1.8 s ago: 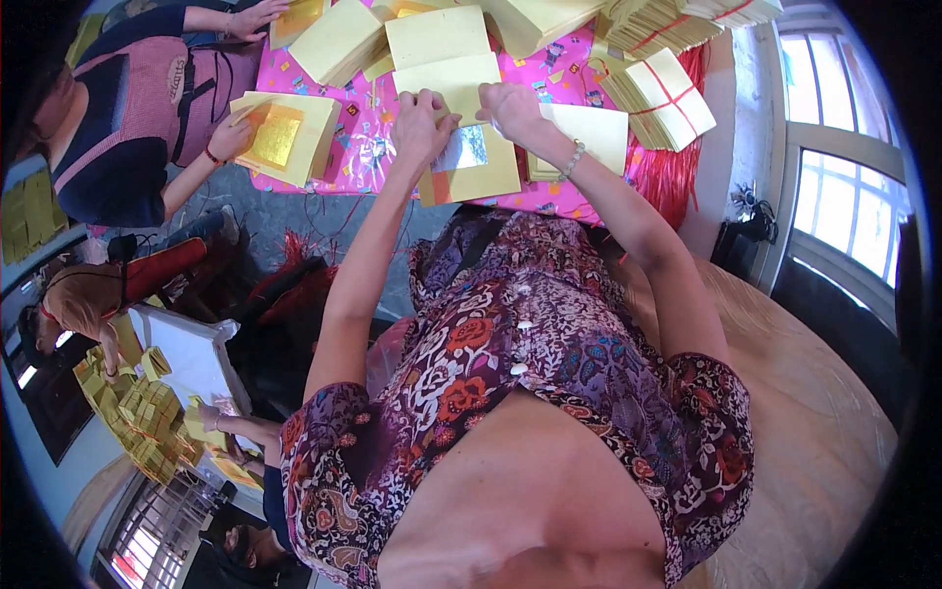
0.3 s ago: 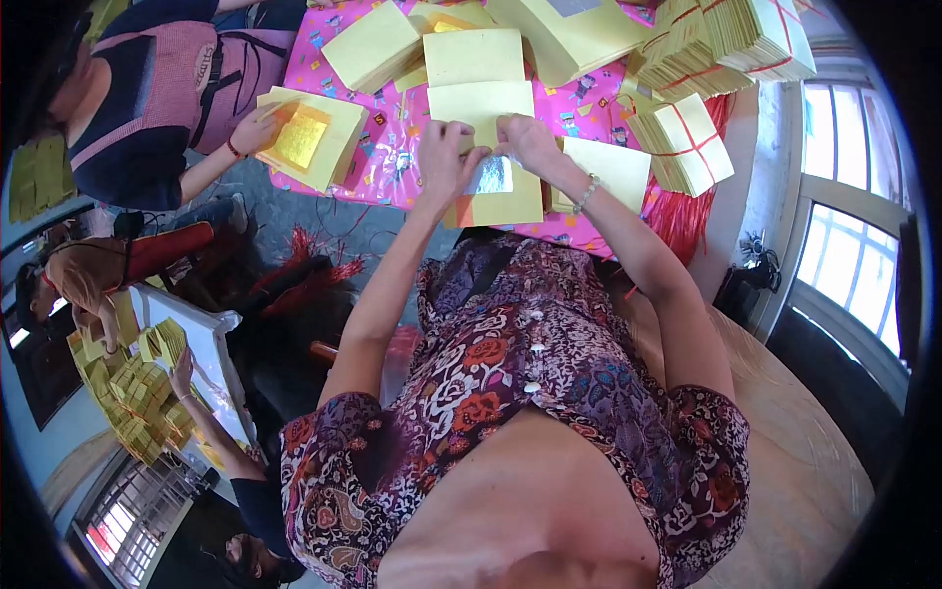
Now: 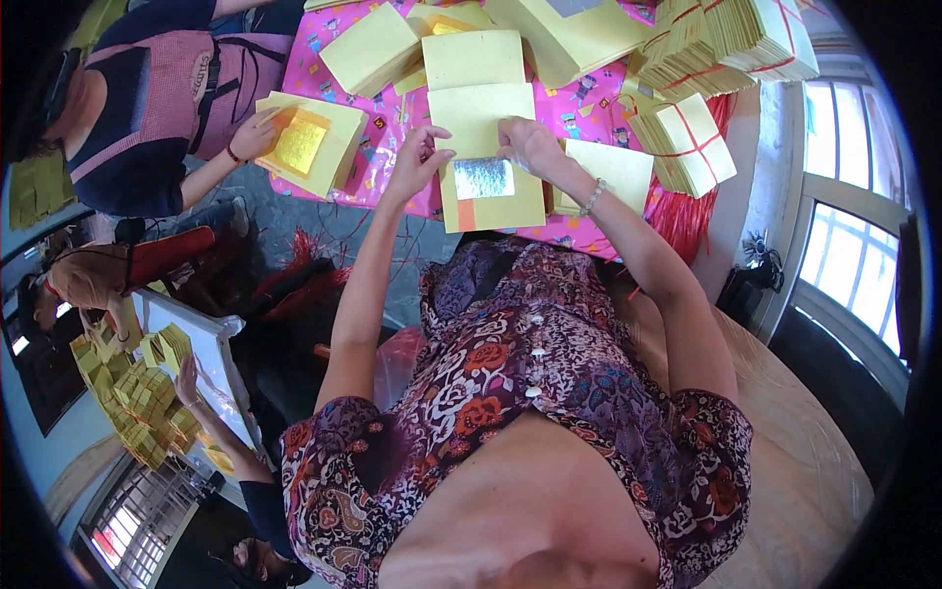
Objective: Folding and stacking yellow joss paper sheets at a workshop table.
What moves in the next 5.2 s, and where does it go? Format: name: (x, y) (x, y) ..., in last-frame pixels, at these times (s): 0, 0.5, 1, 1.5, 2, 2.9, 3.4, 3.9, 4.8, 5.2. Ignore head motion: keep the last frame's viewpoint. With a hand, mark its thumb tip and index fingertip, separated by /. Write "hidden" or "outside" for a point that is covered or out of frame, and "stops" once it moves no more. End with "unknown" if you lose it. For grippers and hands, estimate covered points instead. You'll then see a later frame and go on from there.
yellow joss paper packet: (480, 119) (481, 119) (484, 116) (539, 125) (600, 163) (597, 167) (611, 175) stops
yellow joss paper packet with silver foil: (483, 177) (483, 177) (483, 177) (483, 177) (483, 177) (483, 177) (484, 154) (479, 155) (476, 155) (476, 148)
left hand: (454, 155)/(447, 137) (449, 153)/(447, 139) (442, 129)/(424, 122) (474, 127)/(472, 105) (551, 163)/(535, 131) (544, 159)/(552, 128) (475, 210)/(473, 171) (469, 205)/(466, 194) (472, 187)/(470, 188) (451, 186)/(451, 150)
right hand: (501, 154)/(510, 144) (500, 154)/(508, 140) (497, 137)/(503, 124) (557, 109)/(570, 101) (610, 154)/(620, 152) (608, 157)/(627, 151) (534, 177)/(541, 153) (518, 200)/(522, 184) (515, 182)/(524, 178) (515, 166)/(519, 160)

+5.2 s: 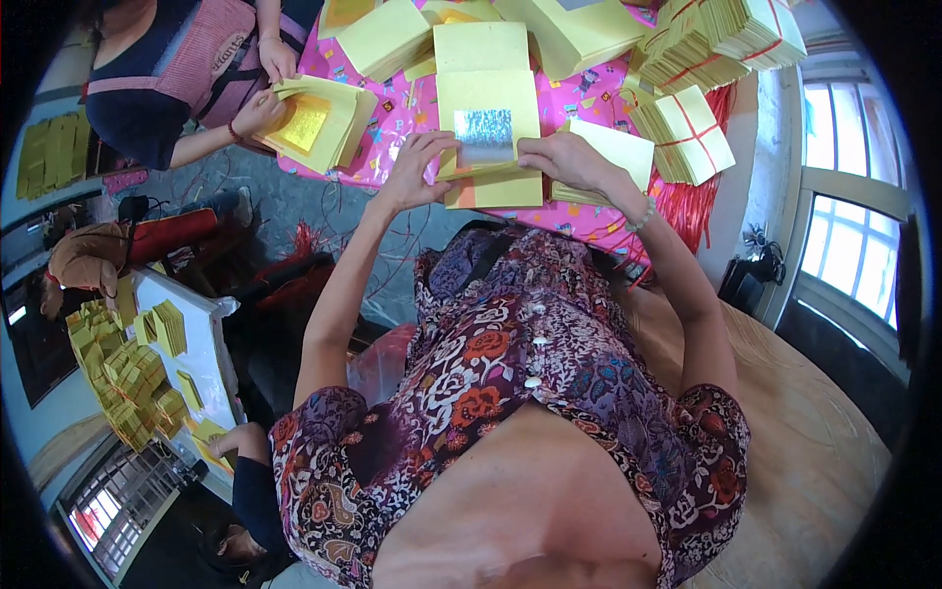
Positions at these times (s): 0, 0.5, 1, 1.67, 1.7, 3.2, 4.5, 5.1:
yellow joss paper packet with silver foil: (486, 130) (482, 93) (489, 97) (495, 103) stops
left hand: (456, 180)/(459, 144) (459, 139)/(458, 134) (466, 155)/(440, 119) (463, 154)/(444, 124) (463, 154)/(446, 123) (492, 140)/(475, 122) unknown
right hand: (522, 162)/(525, 157) (530, 144)/(533, 122) (539, 146)/(557, 148) (537, 151)/(552, 152) (537, 150)/(552, 152) (530, 108)/(549, 110) (526, 160)/(538, 152) (513, 156)/(529, 146)

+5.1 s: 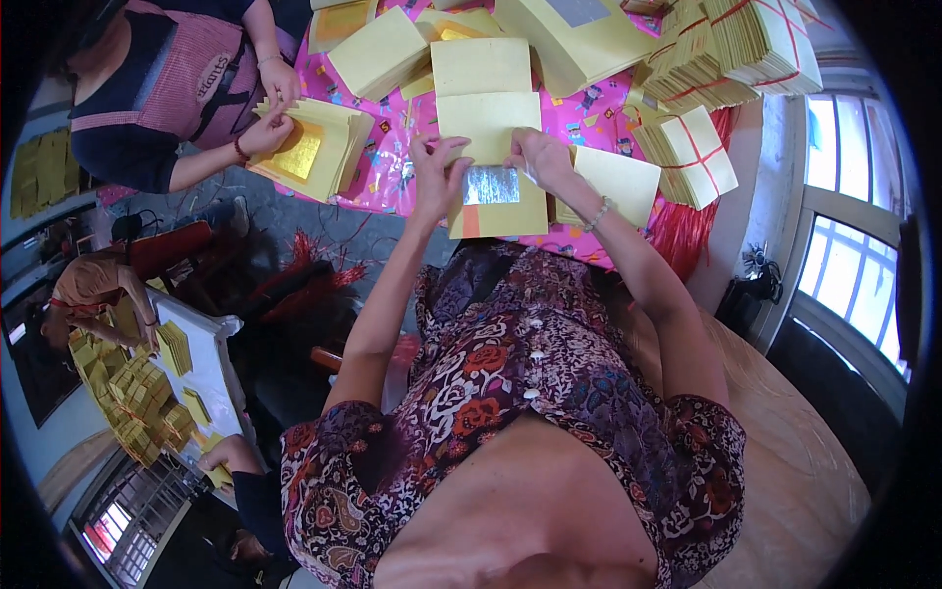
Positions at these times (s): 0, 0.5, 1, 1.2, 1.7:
yellow joss paper packet with silver foil: (487, 128) (484, 131) (478, 123) (474, 113) (490, 92)
left hand: (469, 161)/(462, 140) (446, 167)/(454, 148) (435, 147)/(426, 123) (434, 133)/(415, 123) (453, 121)/(426, 91)
right hand: (505, 163)/(521, 152) (503, 163)/(518, 154) (505, 158)/(508, 132) (502, 149)/(510, 134) (548, 110)/(566, 92)

